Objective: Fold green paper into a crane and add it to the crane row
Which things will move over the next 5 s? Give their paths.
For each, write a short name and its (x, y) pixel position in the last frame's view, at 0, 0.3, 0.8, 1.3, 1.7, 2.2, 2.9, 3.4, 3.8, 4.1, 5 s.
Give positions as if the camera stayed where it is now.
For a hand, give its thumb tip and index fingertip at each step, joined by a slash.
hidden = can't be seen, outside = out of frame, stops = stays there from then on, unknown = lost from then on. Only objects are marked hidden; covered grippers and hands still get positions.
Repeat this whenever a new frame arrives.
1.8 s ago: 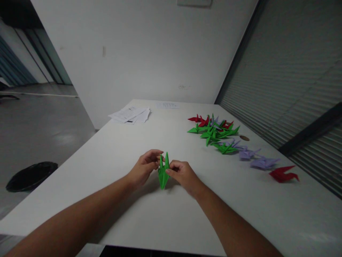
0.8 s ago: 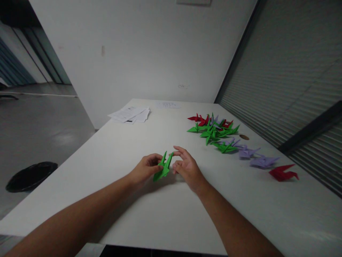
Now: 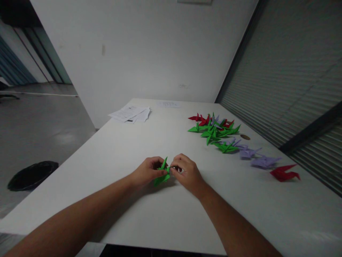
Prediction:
green paper crane: (163, 173) (164, 175) (160, 173) (159, 173) (160, 173) (159, 172) (159, 174) (158, 174) (158, 172) (160, 166) (165, 164)
left hand: (169, 173)/(167, 169) (169, 171)/(166, 168) (166, 163)/(162, 163) (167, 165)/(163, 164) (167, 166)/(164, 164) (167, 165)/(160, 163) (167, 166)/(157, 162) (165, 164)/(154, 159) (164, 162)/(152, 158) (164, 161)/(157, 156) (164, 164)/(163, 158)
right hand: (172, 167)/(171, 170) (171, 167)/(169, 171) (169, 169)/(162, 165) (168, 169)/(165, 167) (170, 168)/(166, 170) (167, 170)/(168, 170) (166, 168)/(168, 171) (167, 168)/(169, 171) (168, 166)/(170, 170) (170, 162)/(172, 166) (178, 154)/(176, 159)

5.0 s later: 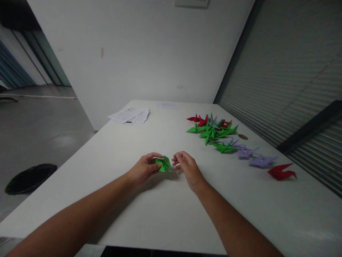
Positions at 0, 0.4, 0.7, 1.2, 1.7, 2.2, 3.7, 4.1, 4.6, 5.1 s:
left hand: (163, 165)/(162, 158) (164, 168)/(163, 163) (164, 169)/(161, 164) (162, 171)/(162, 166) (161, 171)/(162, 165) (160, 162)/(157, 156) (156, 157)/(153, 157) (158, 159)/(156, 153) (156, 162)/(158, 155) (156, 162)/(157, 158)
right hand: (176, 154)/(174, 159) (170, 164)/(170, 162) (168, 167)/(175, 166) (167, 170)/(172, 166) (168, 169)/(171, 163) (168, 166)/(173, 161) (172, 161)/(176, 162) (173, 163)/(177, 162) (171, 169)/(176, 166) (170, 171)/(171, 167)

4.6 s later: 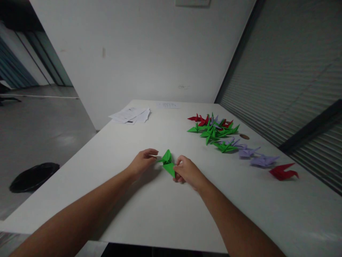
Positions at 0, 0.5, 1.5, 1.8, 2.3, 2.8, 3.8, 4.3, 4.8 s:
green paper crane: (168, 163) (168, 163) (168, 163) (167, 163) (167, 163) (167, 163) (166, 164) (181, 153) (197, 140)
right hand: (172, 168)/(177, 165) (171, 169)/(172, 165) (167, 178)/(170, 152) (168, 177)/(172, 147) (168, 179)/(173, 147) (167, 179)/(172, 149) (168, 164)/(167, 151) (183, 151)/(183, 152) (201, 138)/(200, 139)

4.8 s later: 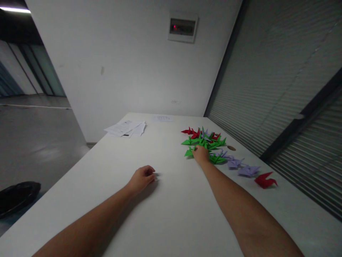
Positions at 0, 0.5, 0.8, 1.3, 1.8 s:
left hand: (156, 175)/(155, 174) (154, 178)/(156, 177) (156, 180)/(159, 176) (144, 178)/(143, 172) (145, 181)/(141, 168)
right hand: (194, 151)/(193, 152) (197, 150)/(197, 146) (186, 164)/(184, 160) (175, 178)/(178, 167) (173, 180)/(178, 169)

